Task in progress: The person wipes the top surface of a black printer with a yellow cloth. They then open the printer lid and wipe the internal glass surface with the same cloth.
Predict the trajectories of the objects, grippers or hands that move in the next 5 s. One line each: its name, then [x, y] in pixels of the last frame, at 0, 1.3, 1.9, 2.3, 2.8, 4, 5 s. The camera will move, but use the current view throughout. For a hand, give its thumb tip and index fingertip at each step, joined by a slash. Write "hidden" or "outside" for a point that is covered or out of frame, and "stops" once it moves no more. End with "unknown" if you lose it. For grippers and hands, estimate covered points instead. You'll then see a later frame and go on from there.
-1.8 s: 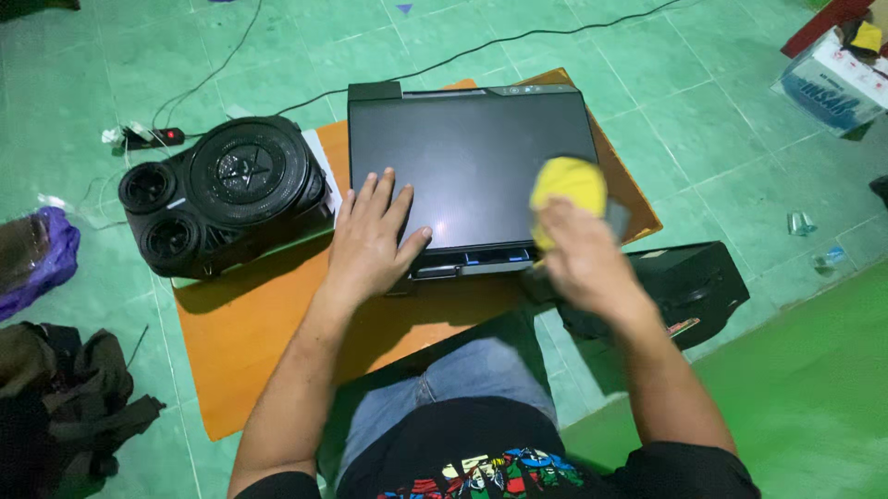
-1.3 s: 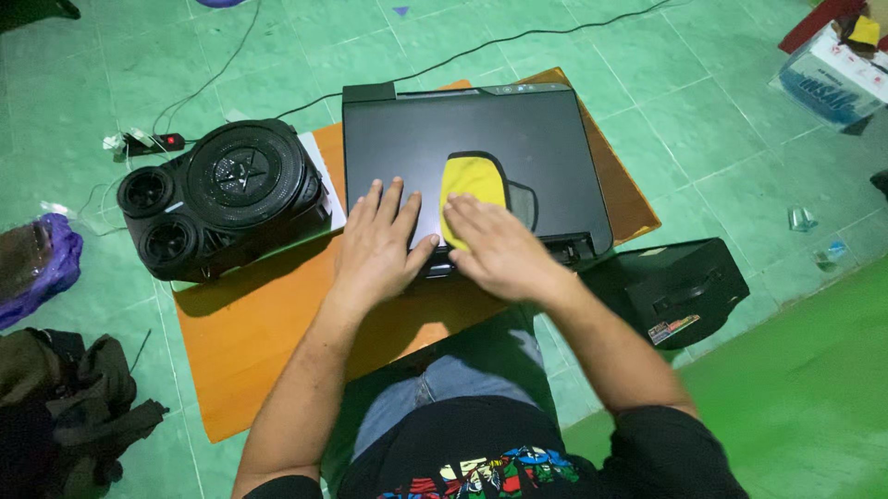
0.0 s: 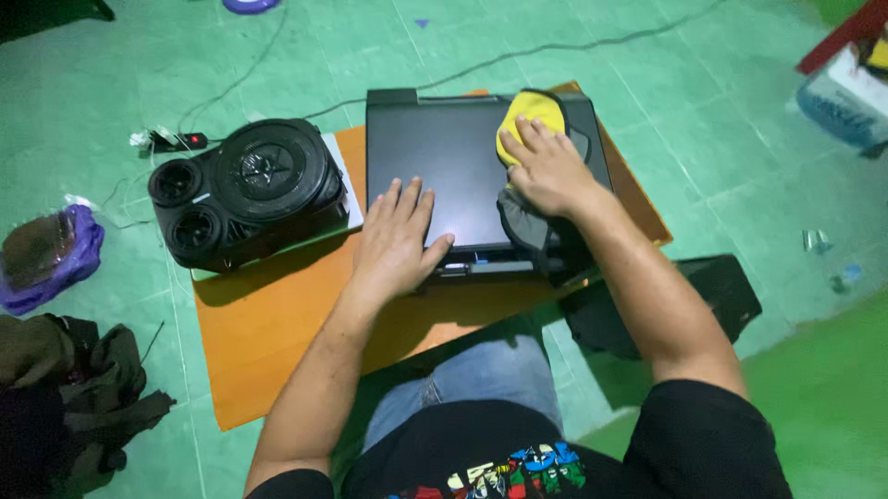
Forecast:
yellow cloth: [534, 132] [461, 121] [396, 119] [565, 123] [620, 221] [542, 199] [593, 217]
left hand: [450, 235]/[427, 188] [457, 241]/[423, 172] [451, 233]/[420, 167] [455, 234]/[438, 187] [460, 238]/[440, 190] [475, 242]/[466, 201] [476, 243]/[465, 203]
right hand: [513, 171]/[506, 130] [446, 159]/[444, 114] [385, 162]/[374, 116] [551, 160]/[552, 120] [591, 259]/[622, 218] [541, 243]/[532, 213] [587, 251]/[593, 215]

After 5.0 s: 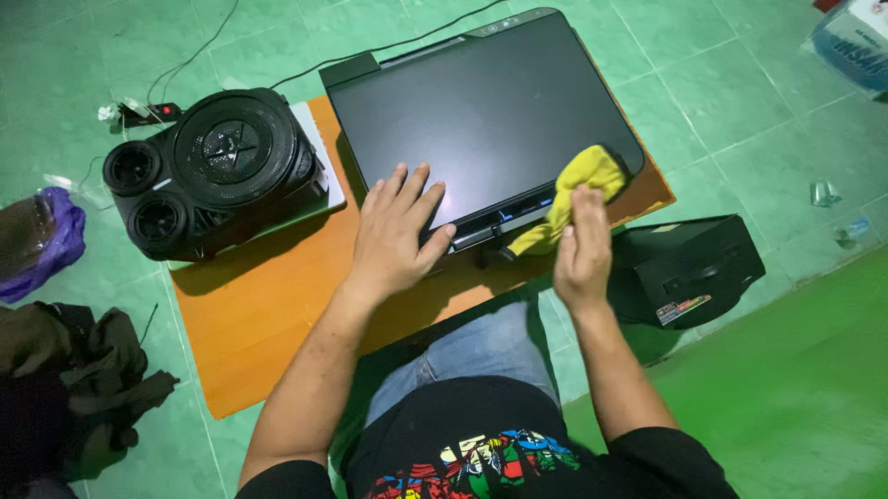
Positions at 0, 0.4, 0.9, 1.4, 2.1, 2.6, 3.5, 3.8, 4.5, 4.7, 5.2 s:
yellow cloth: [580, 191] [591, 187] [683, 139] [572, 180] [582, 201] [579, 205] [472, 260] [469, 263] [472, 256] [477, 258] [519, 230]
right hand: [573, 227]/[579, 189] [563, 231]/[583, 191] [667, 161]/[704, 156] [575, 222]/[581, 174] [575, 218]/[597, 186] [593, 243]/[587, 189] [489, 298]/[476, 242] [488, 301]/[471, 244] [492, 290]/[474, 237] [502, 294]/[476, 243] [530, 275]/[535, 219]

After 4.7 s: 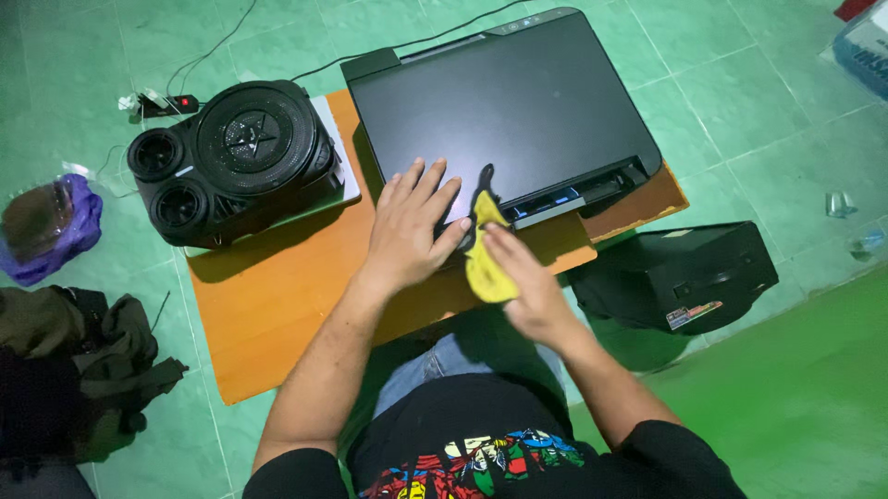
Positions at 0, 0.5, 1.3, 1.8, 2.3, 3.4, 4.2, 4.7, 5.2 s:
yellow cloth: [488, 252] [531, 227] [567, 214] [575, 210] [526, 150] [588, 83] [539, 91] [571, 79] [409, 140]
left hand: [465, 223]/[455, 181] [466, 223]/[456, 180] [465, 221]/[454, 181] [464, 222]/[453, 181] [462, 222]/[450, 179] [464, 221]/[449, 171] [460, 220]/[440, 159] stops
right hand: [512, 289]/[488, 237] [540, 271]/[547, 216] [582, 243]/[592, 188] [580, 234]/[595, 193] [520, 208]/[532, 140] [578, 104]/[593, 63] [528, 126]/[537, 84] [558, 111]/[569, 65] [431, 202]/[415, 155]

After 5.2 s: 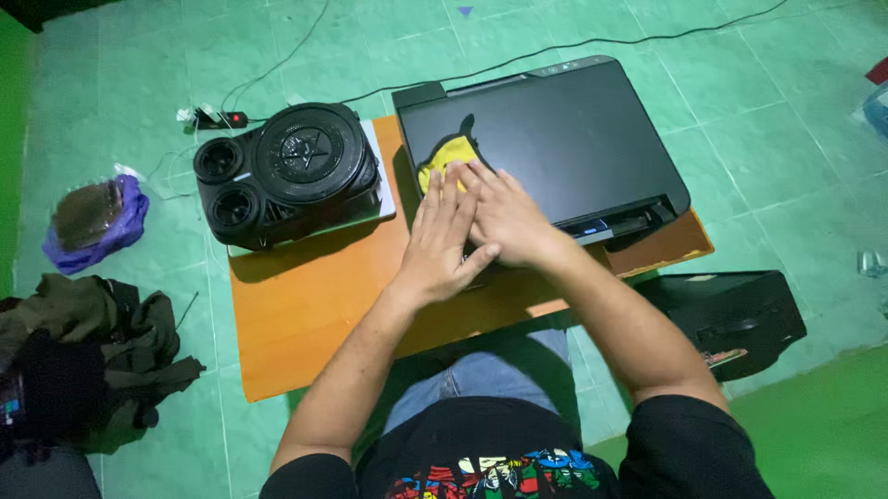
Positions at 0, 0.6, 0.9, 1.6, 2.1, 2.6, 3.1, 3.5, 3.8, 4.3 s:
yellow cloth: [448, 162] [505, 135] [563, 115] [560, 114] [439, 153] [483, 105] [590, 61] [475, 103] [602, 85] [646, 162]
left hand: [497, 247]/[477, 179] [498, 248]/[473, 179] [496, 247]/[472, 179] [497, 247]/[473, 180] [500, 249]/[473, 180] [501, 251]/[477, 183] [500, 250]/[479, 186] [498, 251]/[484, 198] stops
right hand: [463, 221]/[452, 177] [498, 174]/[504, 134] [565, 163]/[575, 150] [556, 152]/[567, 124] [445, 210]/[437, 165] [485, 156]/[490, 145] [564, 82]/[582, 54] [488, 125]/[489, 88] [594, 111]/[613, 76] [629, 190]/[651, 153]

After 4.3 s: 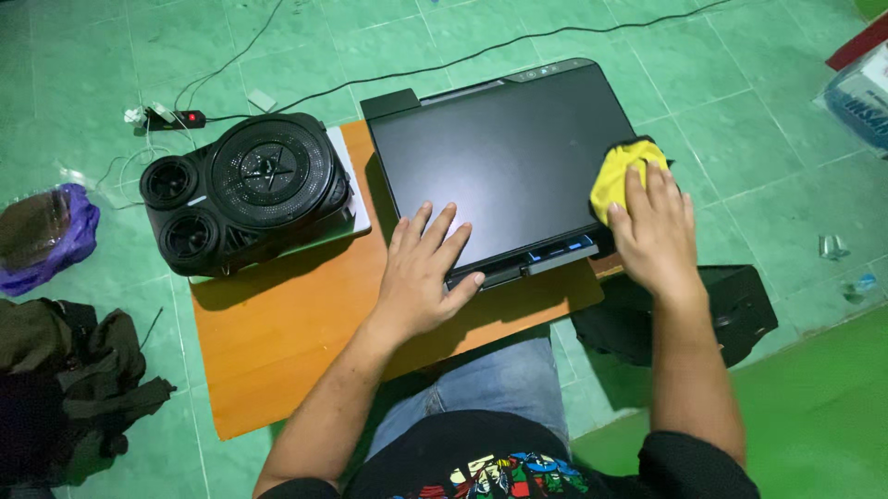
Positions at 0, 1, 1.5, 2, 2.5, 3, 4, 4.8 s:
yellow cloth: [627, 177] [632, 181] [657, 184] [614, 272] [585, 286] [555, 286] [608, 185] [525, 239]
black printer: [508, 173] [508, 173] [522, 170] [515, 190] [521, 165] [504, 171] [496, 169] [496, 169]
left hand: [478, 278]/[465, 227] [475, 281]/[464, 220] [444, 217]/[403, 170] [404, 190]/[383, 145] [404, 109]/[390, 90] [439, 183]/[401, 139] [496, 259]/[497, 227] [492, 258]/[492, 225]
right hand: [611, 207]/[632, 167] [628, 204]/[653, 166] [657, 197]/[663, 170] [606, 290]/[629, 254] [571, 306]/[605, 273] [546, 313]/[568, 275] [592, 212]/[606, 169] [523, 285]/[524, 234]

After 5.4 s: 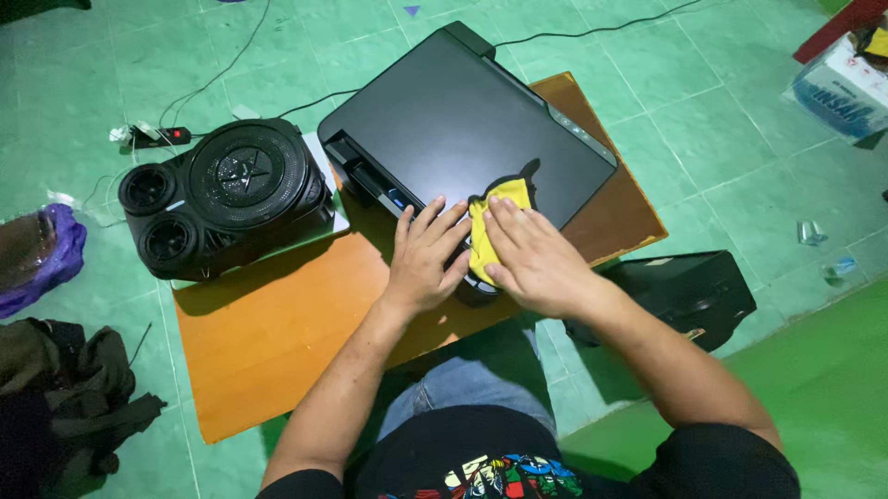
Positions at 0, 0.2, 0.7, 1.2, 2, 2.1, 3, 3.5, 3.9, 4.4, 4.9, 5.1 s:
yellow cloth: [498, 225] [550, 153] [502, 203] [484, 223] [484, 189] [517, 140] [443, 126] [413, 97] [499, 83] [574, 146] [586, 144] [581, 172]
black printer: [466, 157] [466, 157] [466, 157] [466, 157] [466, 157] [466, 157] [466, 157] [466, 157] [466, 157] [466, 157] [447, 168] [438, 166]
left hand: [470, 254]/[469, 220] [472, 255]/[471, 222] [469, 253]/[468, 218] [448, 237]/[444, 200] [443, 234]/[440, 198] [447, 235]/[443, 199] [442, 239]/[435, 204] [440, 238]/[430, 210] [442, 237]/[433, 207] [443, 238]/[433, 209] [456, 260]/[421, 211] [417, 254]/[395, 202]
right hand: [492, 269]/[495, 215] [535, 183]/[551, 135] [499, 248]/[500, 198] [486, 256]/[483, 201] [486, 232]/[483, 178] [503, 169]/[514, 120] [440, 164]/[444, 116] [400, 130]/[411, 87] [479, 101]/[495, 62] [561, 169]/[573, 135] [583, 144]/[593, 137] [578, 180]/[587, 166]

